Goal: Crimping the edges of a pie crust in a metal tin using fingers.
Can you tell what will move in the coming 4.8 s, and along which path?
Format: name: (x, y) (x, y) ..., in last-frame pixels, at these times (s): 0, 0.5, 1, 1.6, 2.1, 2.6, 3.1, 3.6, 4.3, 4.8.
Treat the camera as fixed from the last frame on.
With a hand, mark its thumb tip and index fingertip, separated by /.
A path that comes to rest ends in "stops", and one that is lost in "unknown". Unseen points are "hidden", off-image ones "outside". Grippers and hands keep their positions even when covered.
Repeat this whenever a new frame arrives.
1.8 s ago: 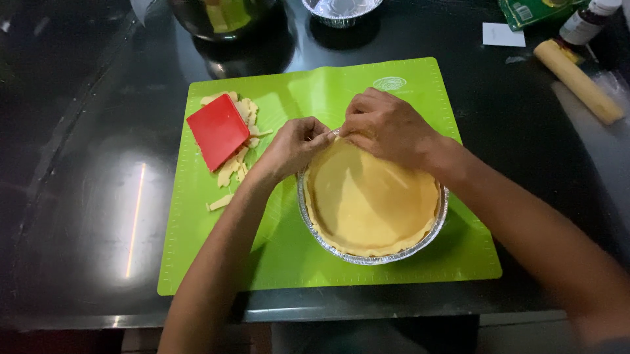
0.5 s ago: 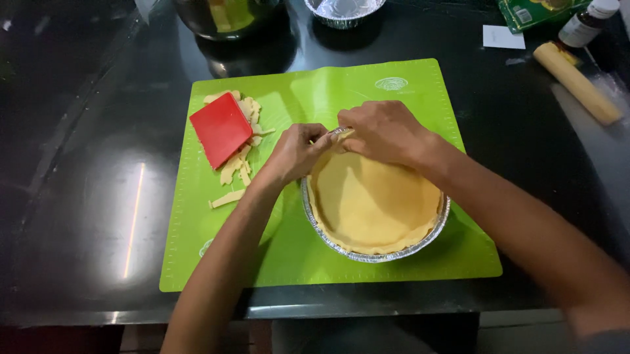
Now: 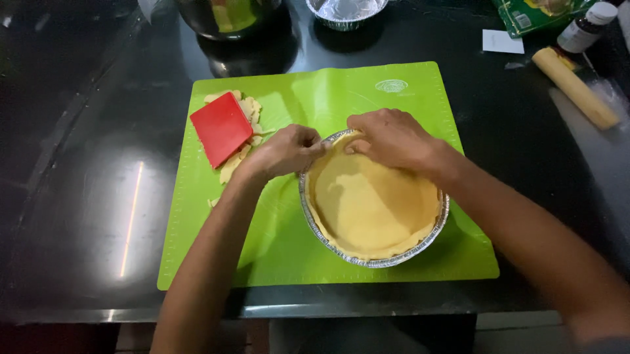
left hand: (329, 146)/(312, 160) (347, 132)/(338, 145) (343, 129)/(337, 141) (346, 130)/(339, 142) (346, 137)/(335, 139) (344, 134)/(334, 144) (338, 136)/(330, 144) (324, 148)/(317, 158) (334, 142)/(326, 153) (323, 144)/(314, 159)
right hand: (351, 148)/(358, 137) (358, 133)/(361, 136) (365, 138)/(367, 130) (360, 142)/(363, 136) (365, 140)/(362, 139) (354, 145)/(359, 139) (344, 144)/(346, 134) (361, 155)/(360, 128) (342, 148)/(350, 138) (372, 142)/(382, 119)

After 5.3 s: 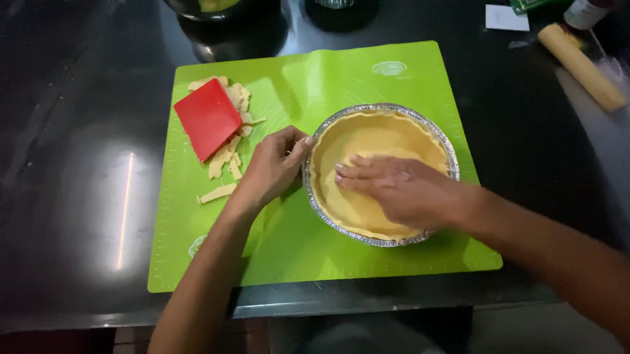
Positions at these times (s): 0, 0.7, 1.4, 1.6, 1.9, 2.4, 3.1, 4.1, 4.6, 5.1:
left hand: (311, 140)/(308, 147) (367, 202)/(367, 177) (415, 218)/(425, 191) (414, 217)/(424, 187) (403, 194)/(407, 156) (361, 127)/(360, 87) (348, 104)/(341, 113) (347, 119)/(336, 123) (325, 127)/(321, 138) (329, 124)/(322, 136)
right hand: (376, 185)/(335, 178) (448, 136)/(417, 104) (472, 126)/(450, 86) (471, 125)/(452, 83) (472, 126)/(453, 84) (420, 133)/(422, 84) (362, 121)/(366, 110) (359, 115)/(365, 112) (347, 123)/(350, 109) (336, 122)/(344, 121)

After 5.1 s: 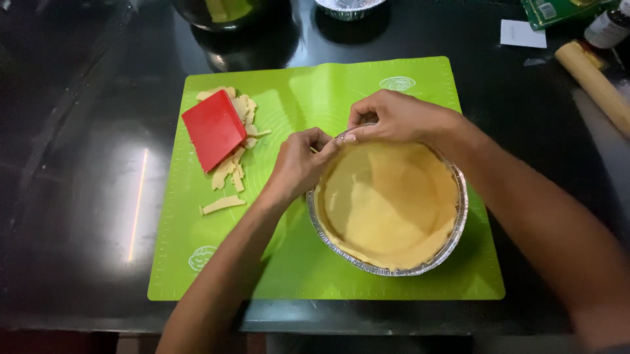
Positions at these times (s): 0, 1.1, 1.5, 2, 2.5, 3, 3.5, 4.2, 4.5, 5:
foil pie tin lined with dough: (386, 197) (390, 180) (385, 187) (388, 196) (389, 194) (387, 196) (379, 200) (392, 200) stops
left hand: (338, 142)/(331, 152) (341, 146)/(323, 152) (340, 131)/(329, 140) (335, 151)/(322, 160) (367, 132)/(355, 134) (359, 138)/(352, 134) (368, 148)/(351, 136) (358, 145)/(352, 143) stops
right hand: (346, 140)/(354, 139) (395, 109)/(393, 103) (353, 133)/(361, 117) (354, 150)/(359, 133) (377, 131)/(381, 127) (386, 147)/(387, 127) (394, 134)/(391, 117) (378, 141)/(378, 131) stops

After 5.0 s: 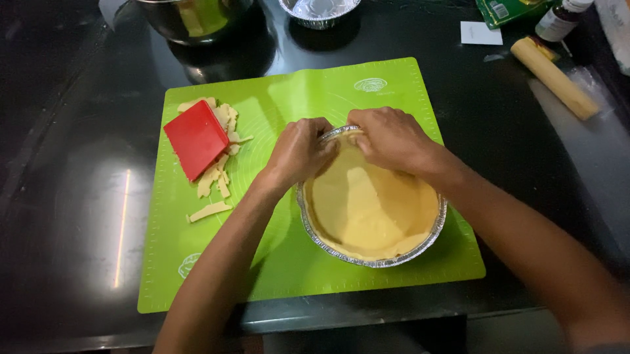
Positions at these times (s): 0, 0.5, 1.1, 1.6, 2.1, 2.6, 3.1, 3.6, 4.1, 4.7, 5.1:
foil pie tin lined with dough: (371, 194) (371, 194) (371, 194) (371, 195) (359, 189) (363, 193) (362, 198) (362, 194) (363, 186) (366, 187) (372, 186)
left hand: (334, 144)/(329, 140) (332, 146)/(326, 141) (341, 138)/(337, 139) (348, 134)/(337, 138) (309, 138)/(301, 150) (335, 131)/(325, 140) (332, 140)/(320, 146) (323, 146)/(314, 154) (311, 138)/(305, 153) (321, 131)/(314, 144) (328, 128)/(320, 145)
right hand: (357, 139)/(355, 131) (358, 141)/(354, 132) (356, 145)/(352, 127) (354, 134)/(357, 136) (372, 129)/(372, 110) (342, 130)/(348, 128) (339, 151)/(342, 129) (336, 143)/(342, 133) (344, 135)/(352, 118) (339, 148)/(346, 122) (347, 145)/(361, 115)

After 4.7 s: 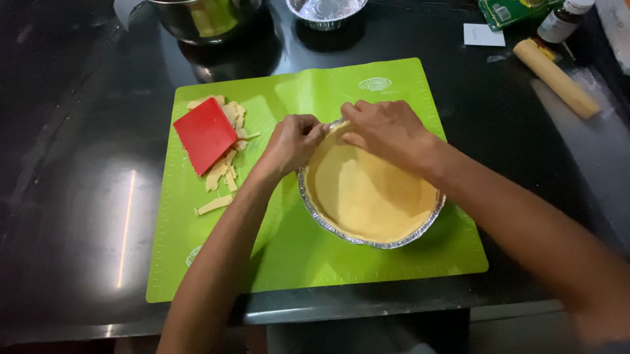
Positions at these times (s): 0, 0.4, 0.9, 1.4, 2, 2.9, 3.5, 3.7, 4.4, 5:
left hand: (328, 125)/(320, 139) (335, 123)/(326, 140) (338, 122)/(326, 139) (329, 123)/(325, 134) (341, 119)/(334, 133) (334, 120)/(325, 140) (335, 120)/(326, 137) (331, 122)/(322, 138) (333, 124)/(330, 130) (344, 121)/(334, 133)
right hand: (345, 142)/(353, 117) (354, 139)/(367, 110) (345, 135)/(348, 118) (347, 132)/(359, 116) (347, 118)/(353, 119) (348, 129)/(350, 119) (342, 136)/(343, 122) (345, 127)/(342, 120) (356, 132)/(354, 117) (350, 128)/(353, 121)

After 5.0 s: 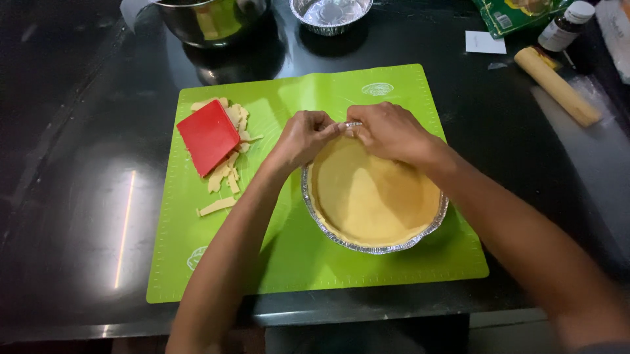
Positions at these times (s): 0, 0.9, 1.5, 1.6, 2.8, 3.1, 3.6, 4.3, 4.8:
left hand: (344, 125)/(334, 136) (325, 126)/(317, 136) (338, 122)/(332, 131) (342, 123)/(334, 128) (331, 127)/(322, 136) (337, 123)/(332, 127) (322, 130)/(316, 140) (340, 120)/(334, 126) (338, 121)/(332, 125)
right hand: (350, 131)/(353, 125) (349, 143)/(366, 117) (355, 133)/(353, 116) (356, 129)/(354, 117) (352, 131)/(359, 111) (345, 133)/(355, 118) (357, 131)/(368, 116) (351, 133)/(356, 117) (348, 132)/(352, 117)

